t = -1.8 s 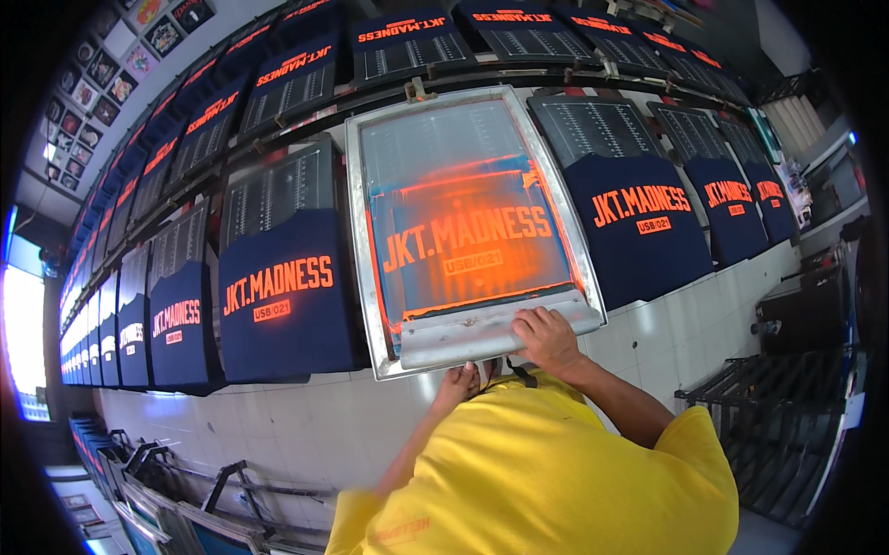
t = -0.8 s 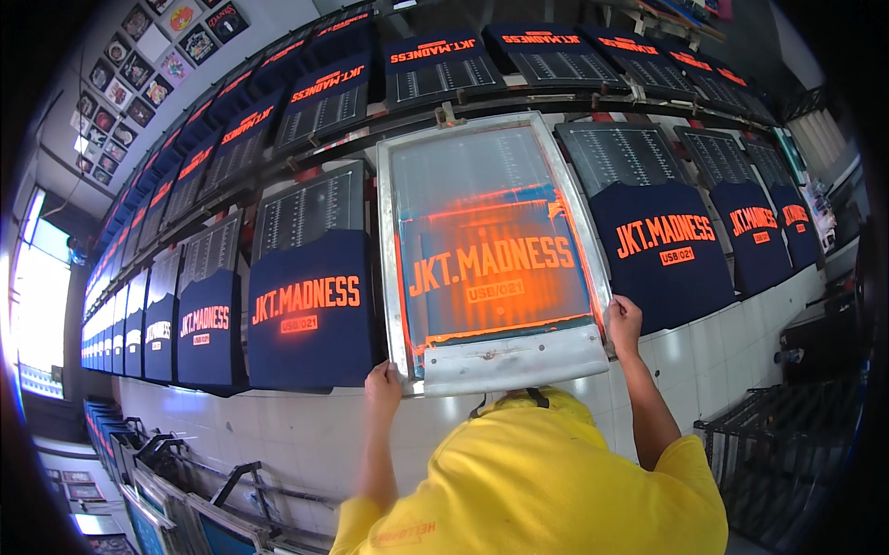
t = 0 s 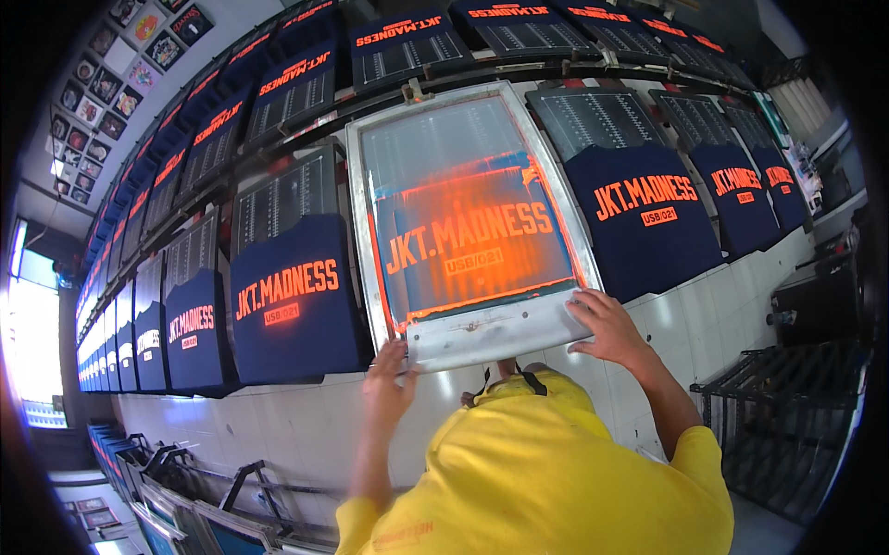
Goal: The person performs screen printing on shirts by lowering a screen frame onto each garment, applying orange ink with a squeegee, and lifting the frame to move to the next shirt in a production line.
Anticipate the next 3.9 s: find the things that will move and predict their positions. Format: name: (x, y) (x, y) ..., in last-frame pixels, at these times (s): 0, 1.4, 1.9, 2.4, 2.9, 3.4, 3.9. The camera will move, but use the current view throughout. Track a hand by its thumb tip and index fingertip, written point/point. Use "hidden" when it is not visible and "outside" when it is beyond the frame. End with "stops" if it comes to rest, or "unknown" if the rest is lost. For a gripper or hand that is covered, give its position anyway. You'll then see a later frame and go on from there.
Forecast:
metal-handled squeegee: (496, 336) (498, 330) (476, 225) (467, 237) (485, 329) (455, 225) (446, 189)
left hand: (410, 365)/(398, 347) (415, 351)/(423, 333) (396, 254)/(403, 240) (380, 268)/(387, 253) (400, 352)/(407, 332) (377, 252)/(384, 237) (361, 218)/(369, 209)
right hand: (580, 331)/(576, 296) (586, 308)/(581, 301) (550, 210)/(548, 200) (546, 218)/(545, 211) (569, 304)/(565, 298) (533, 214)/(530, 205) (532, 177)/(530, 173)

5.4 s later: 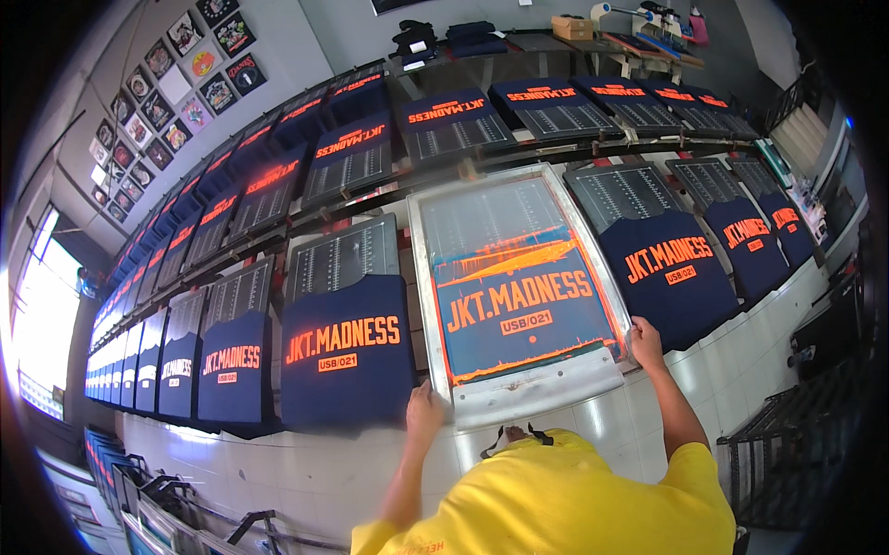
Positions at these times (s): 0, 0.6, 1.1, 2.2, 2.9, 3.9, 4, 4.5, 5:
aluminium screen printing frame: (514, 280) (506, 288) (511, 285) (387, 318) (371, 316) (365, 325) stops
metal-handled squeegee: (536, 388) (536, 388) (536, 388) (536, 388) (536, 388) (536, 388) (536, 388) (536, 388) (351, 424)
left hand: (435, 394)/(427, 381) (426, 384)/(425, 386) (427, 380)/(428, 383) (298, 409)/(301, 410) (282, 396)/(288, 399) (281, 395)/(281, 406) (281, 395)/(280, 407) (276, 395)/(274, 408) (267, 397)/(272, 401)
right hand: (633, 327)/(633, 317) (625, 319)/(623, 315) (625, 317)/(623, 330) (495, 366)/(495, 376) (463, 361)/(466, 373) (452, 363)/(455, 373) (451, 364)/(454, 373) (442, 369)/(446, 368) (391, 403)/(392, 383)

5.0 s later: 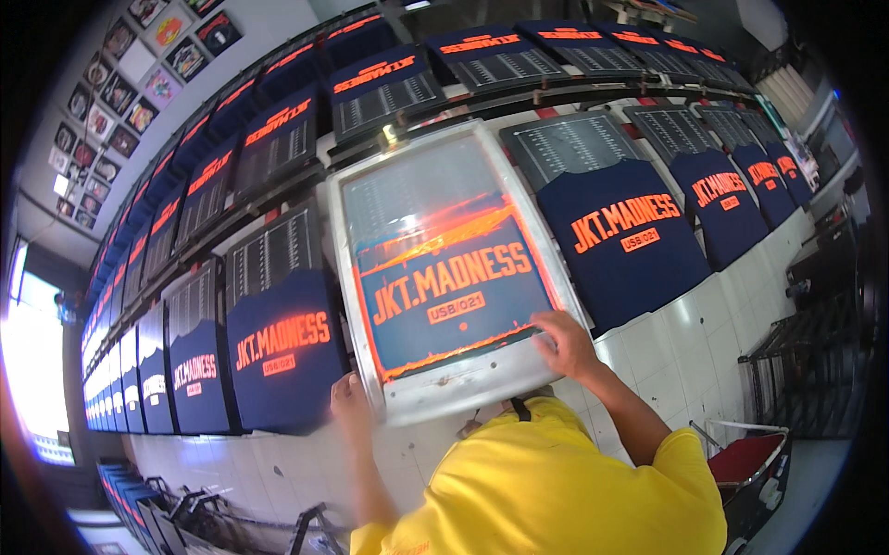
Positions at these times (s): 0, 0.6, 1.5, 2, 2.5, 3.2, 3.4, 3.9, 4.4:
metal-handled squeegee: (472, 382) (454, 380) (422, 230) (437, 286) (464, 310) (453, 253) (467, 297) (484, 373) (484, 373)
left hand: (352, 377)/(355, 380) (470, 397)/(487, 409) (475, 400)/(481, 419) (474, 401)/(479, 418) (474, 400)/(479, 417) (471, 403)/(479, 421) (470, 402)/(477, 422) (475, 402)/(479, 412) (434, 422)/(442, 425)
right hand: (539, 341)/(539, 317) (504, 368)/(492, 355) (457, 228)/(446, 214) (473, 282)/(468, 271) (497, 306)/(492, 292) (482, 255)/(481, 245) (497, 299)/(492, 286) (515, 394)/(504, 370) (545, 340)/(549, 317)

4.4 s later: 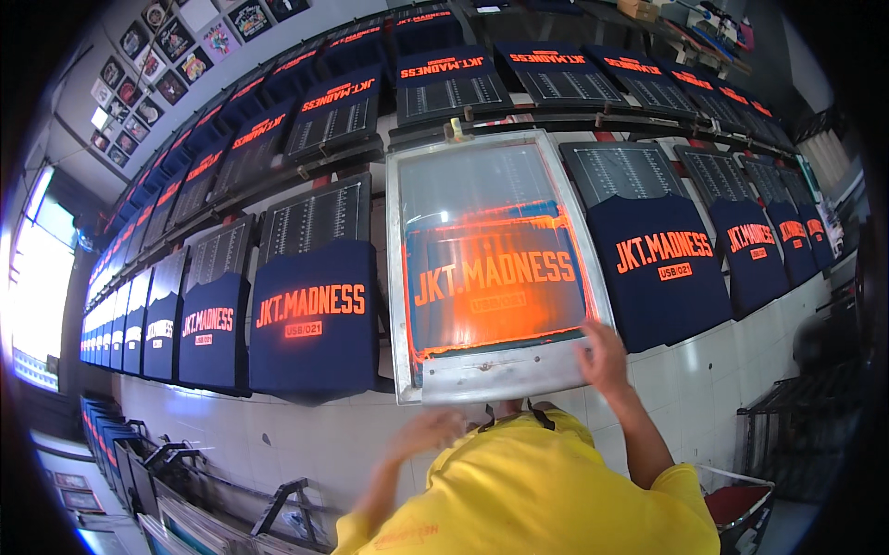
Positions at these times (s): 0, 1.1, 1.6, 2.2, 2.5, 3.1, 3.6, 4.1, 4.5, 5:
metal-handled squeegee: (508, 372) (508, 372) (511, 373) (509, 326) (513, 348) (516, 366) (510, 313) (492, 255) (508, 368) (500, 333)
left hand: (455, 410)/(460, 416) (392, 362)/(387, 358) (433, 407)/(437, 376) (423, 349)/(425, 342) (428, 366)/(433, 357) (434, 381)/(441, 365) (429, 314)/(436, 299) (417, 270)/(419, 262) (418, 375)/(426, 362) (413, 323)/(419, 310)
right hand: (576, 348)/(585, 327) (608, 314)/(611, 305) (587, 390)/(574, 350) (592, 334)/(594, 325) (598, 350)/(597, 341) (600, 357)/(596, 346) (586, 284)/(582, 275) (570, 228)/(565, 223) (587, 345)/(581, 336) (573, 297)/(568, 288)

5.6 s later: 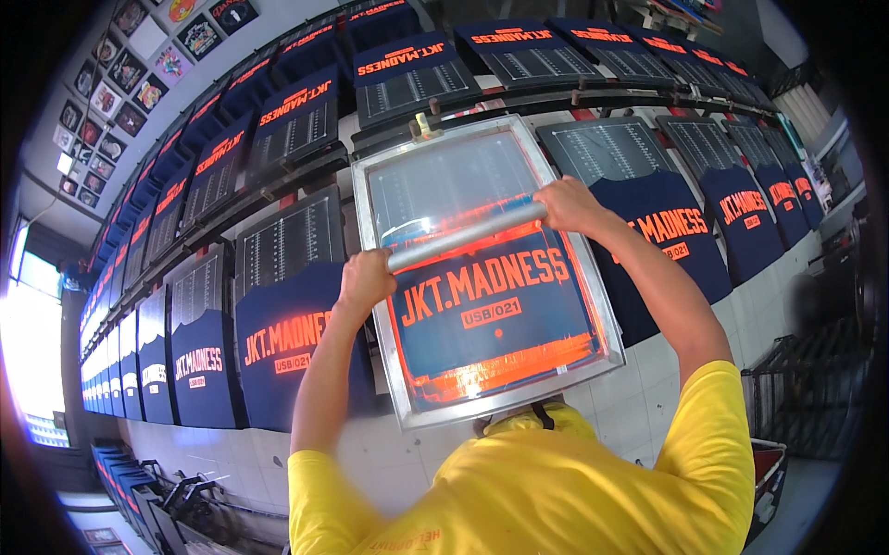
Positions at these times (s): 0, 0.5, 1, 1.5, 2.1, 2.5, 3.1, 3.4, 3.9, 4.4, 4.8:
aluminium screen printing frame: (475, 261) (475, 261) (475, 261) (478, 266) (477, 264) (476, 265) (408, 278) (341, 316) (316, 311) stops
metal-handled squeegee: (464, 237) (503, 344) (508, 379) (309, 429) stops
left hand: (381, 273)/(387, 263) (411, 380)/(418, 363) (433, 422)/(439, 397) (399, 393)/(387, 375) (393, 380)/(395, 381) (389, 382)/(392, 382) (316, 400)/(323, 399) (269, 415)/(274, 415) (253, 403)/(257, 403) stops
right hand: (546, 216)/(543, 211) (590, 328)/(584, 319) (575, 390)/(581, 364) (620, 316)/(624, 301) (611, 301)/(607, 311) (611, 300)/(608, 317) (563, 334)/(563, 352) (474, 370)/(475, 383) (423, 363)/(428, 378) stops

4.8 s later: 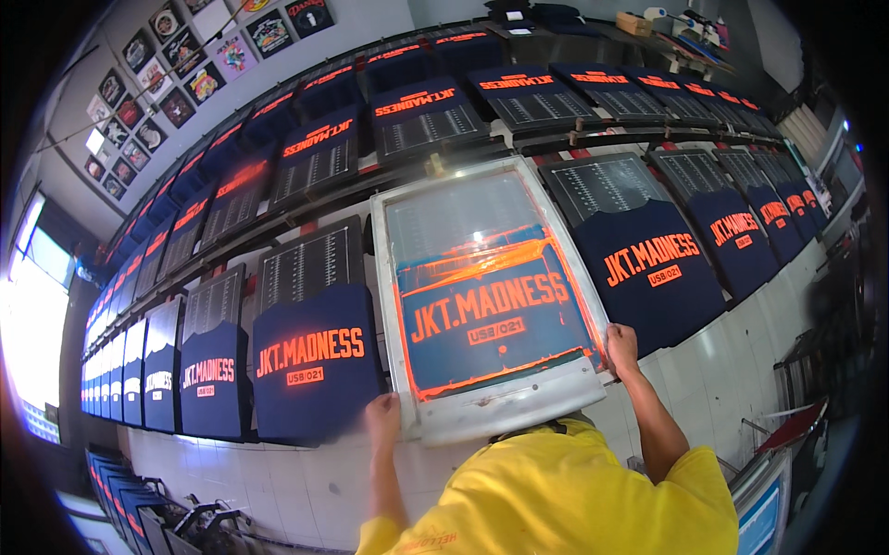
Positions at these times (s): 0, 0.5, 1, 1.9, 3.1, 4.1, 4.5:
metal-handled squeegee: (511, 404) (511, 404) (511, 404) (507, 402) (475, 258) (509, 337) (491, 268)
left hand: (396, 395)/(395, 398) (391, 392)/(393, 403) (382, 396)/(386, 408) (405, 417)/(412, 417) (501, 422)/(507, 447) stops
right hand: (610, 325)/(607, 338) (606, 327)/(602, 338) (602, 331)/(595, 339) (552, 397)/(547, 373) (493, 265)/(484, 247) (533, 335)/(531, 324) (514, 270)/(510, 260)

